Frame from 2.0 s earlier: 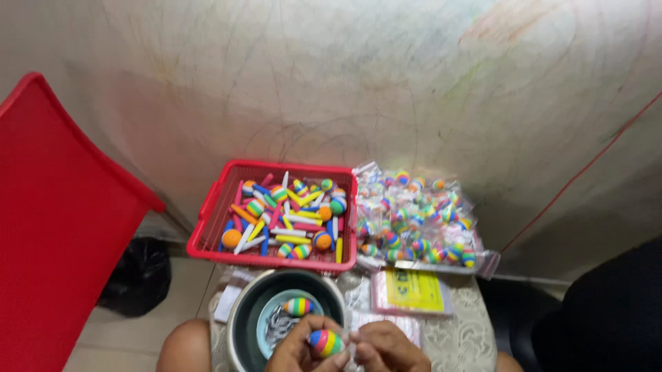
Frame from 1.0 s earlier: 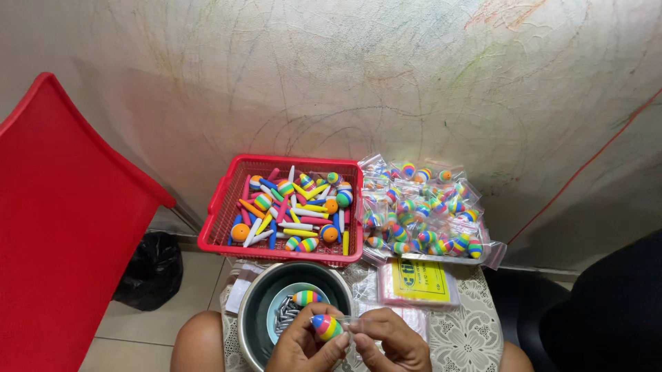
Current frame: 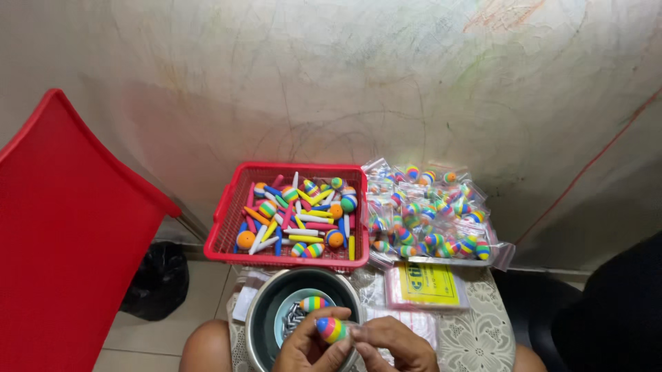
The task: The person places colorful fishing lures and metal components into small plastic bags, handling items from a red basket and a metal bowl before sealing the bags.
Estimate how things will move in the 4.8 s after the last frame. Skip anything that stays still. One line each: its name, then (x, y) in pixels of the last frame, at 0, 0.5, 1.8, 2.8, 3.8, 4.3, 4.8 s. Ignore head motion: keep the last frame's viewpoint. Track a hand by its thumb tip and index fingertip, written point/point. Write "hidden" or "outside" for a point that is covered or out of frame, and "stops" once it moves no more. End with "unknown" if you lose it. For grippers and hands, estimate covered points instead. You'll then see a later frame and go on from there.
rainbow striped fishing float: (331, 330) (325, 335) (329, 351) (336, 360) (324, 356) (319, 361) (325, 360)
small clear zip bag: (352, 332) (346, 335) (340, 346) (347, 353) (339, 355) stops
left hand: (351, 342)/(348, 315) (342, 345)/(339, 327) (318, 331)/(321, 319) (339, 340)/(344, 345) (349, 357)/(347, 360) (343, 358)/(342, 358) (351, 361)/(350, 360)
right hand: (358, 345)/(353, 333) (356, 348)/(351, 346) (354, 356)/(359, 362) (353, 359)/(351, 360) (350, 360)/(351, 358) (348, 357)/(352, 361) (353, 359)/(357, 364)

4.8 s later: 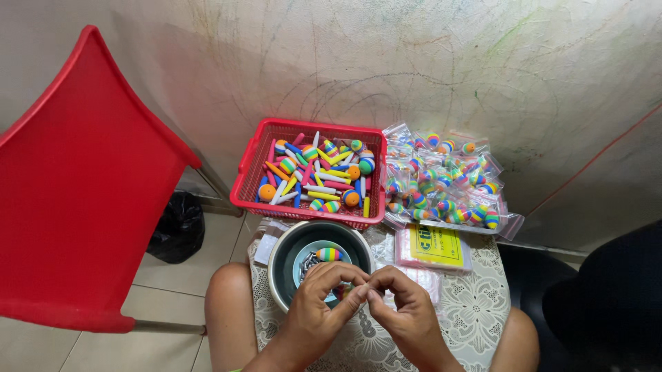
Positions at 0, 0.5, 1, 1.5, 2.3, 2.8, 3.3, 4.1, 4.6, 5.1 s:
rainbow striped fishing float: (342, 290) (345, 292) (357, 299) (353, 289) (350, 284) (352, 292) (357, 285) (364, 282) (454, 206) (457, 191)
small clear zip bag: (354, 289) (356, 292) (361, 296) (358, 286) (356, 281) (367, 292) (368, 284) (376, 282) (464, 206) (466, 190)
left hand: (367, 290)/(365, 291) (367, 290)/(364, 296) (363, 281)/(363, 289) (354, 270)/(355, 276) (351, 267)/(352, 270) (372, 292)/(371, 292) (375, 301)/(365, 265) (374, 299)/(362, 261) (374, 301)/(367, 267) (371, 300)/(364, 269)
right hand: (366, 293)/(370, 298) (364, 298)/(367, 301) (371, 295)/(368, 301) (371, 295)/(370, 300) (370, 297)/(373, 304) (365, 294)/(364, 294) (373, 290)/(369, 289) (384, 280)/(377, 278) (471, 206)/(469, 209) (471, 192)/(471, 196)

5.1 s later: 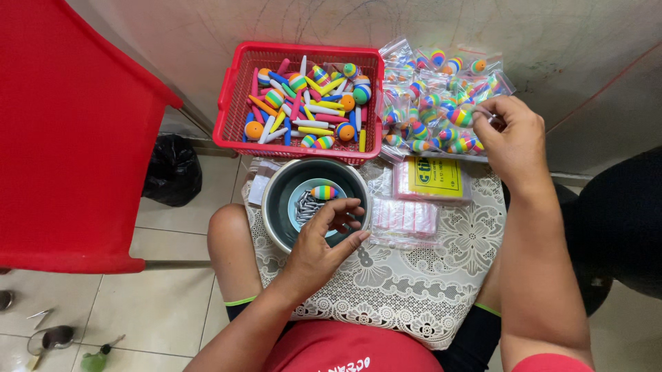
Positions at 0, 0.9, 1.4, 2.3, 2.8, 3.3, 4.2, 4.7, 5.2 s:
bagged green striped float: (418, 145) (418, 145) (418, 145) (418, 145) (438, 168) (442, 146) (438, 130) (453, 115) (435, 81)
bagged rainbow striped float: (459, 146) (437, 146) (440, 153) (434, 151) (433, 149) (461, 144) (461, 144) (461, 144) (454, 144)
left hand: (366, 235)/(359, 205) (368, 237)/(361, 204) (370, 237)/(362, 205) (425, 236)/(427, 215) (427, 220)/(431, 192) (430, 189)/(435, 170) (443, 153)/(443, 154) (437, 132)/(445, 131) (439, 104)/(436, 103)
right hand: (477, 117)/(477, 121) (445, 148)/(456, 128) (449, 167)/(456, 152) (434, 172)/(441, 162) (436, 171)/(439, 154) (463, 164)/(466, 154) (461, 168)/(466, 158) (455, 162)/(472, 145) (439, 157)/(448, 152)

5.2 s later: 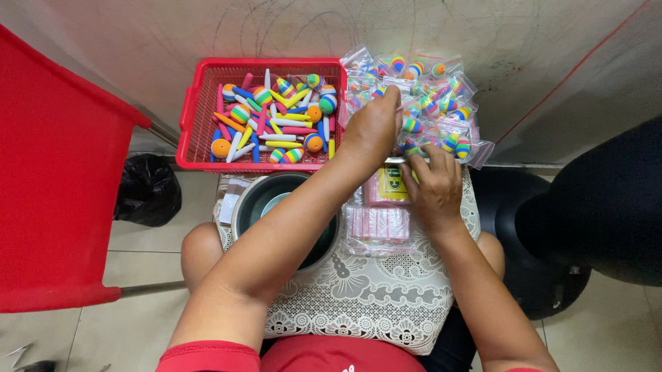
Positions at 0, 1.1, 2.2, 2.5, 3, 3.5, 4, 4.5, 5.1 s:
bagged rainbow striped float: (412, 151) (412, 138) hidden hidden hidden hidden hidden hidden hidden
left hand: (399, 110)/(396, 109) (377, 61)/(373, 61) (386, 107)/(372, 73) (390, 125)/(379, 75) (388, 256)/(381, 221) (402, 293)/(400, 280) (440, 325)/(434, 316) (440, 314)/(443, 291) (434, 320)/(439, 295)
right hand: (404, 162)/(412, 157) (397, 164)/(407, 142) (396, 170)/(402, 148) (398, 171)/(402, 157) (390, 186)/(393, 181) (376, 213)/(380, 213) (392, 175)/(390, 186) (407, 176)/(427, 157) (407, 165)/(412, 154)

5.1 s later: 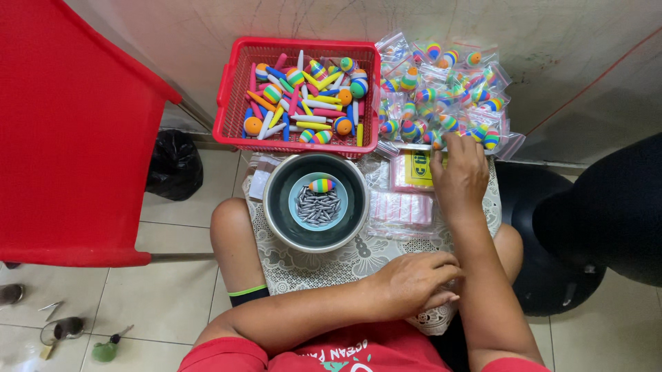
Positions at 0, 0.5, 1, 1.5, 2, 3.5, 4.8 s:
left hand: (456, 297)/(462, 275) (458, 309)/(467, 286) (437, 300)/(448, 275) (395, 294)/(394, 286) (381, 274)/(378, 270) (333, 205)/(330, 192) (333, 206)/(331, 194)
right hand: (438, 149)/(444, 138) (431, 152)/(426, 137) (451, 158)/(451, 145) (405, 203)/(405, 199) (409, 231)/(419, 231) (416, 222)/(415, 224) (408, 218)/(411, 215)

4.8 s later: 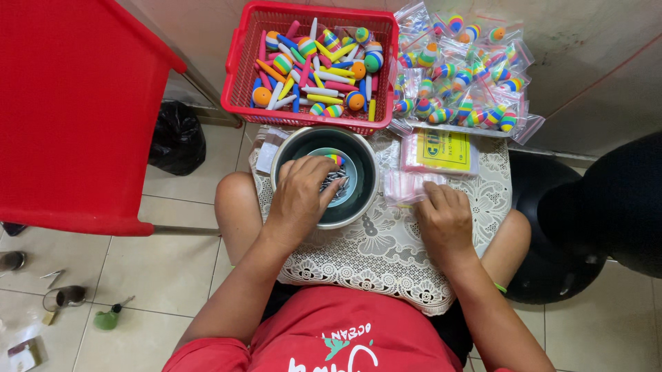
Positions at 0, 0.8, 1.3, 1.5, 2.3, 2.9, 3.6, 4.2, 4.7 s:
empty clear zip bag: (414, 189) (414, 189) (414, 189) (414, 189) (414, 189) (409, 195) (429, 204) (424, 209) (424, 188)
left hand: (342, 182)/(340, 170) (340, 182)/(340, 169) (342, 182)/(340, 169) (341, 182)/(340, 168) (341, 182)/(340, 169) (403, 254)/(409, 229) (416, 253)/(417, 222) (416, 222)/(411, 219) (409, 232)/(408, 229)
right hand: (417, 199)/(420, 196) (413, 203)/(420, 192) (409, 207)/(420, 206) (407, 203)/(414, 194) (406, 216)/(411, 215) (414, 210)/(413, 205) (449, 182)/(445, 178) (438, 183)/(436, 181) (445, 182)/(444, 180)

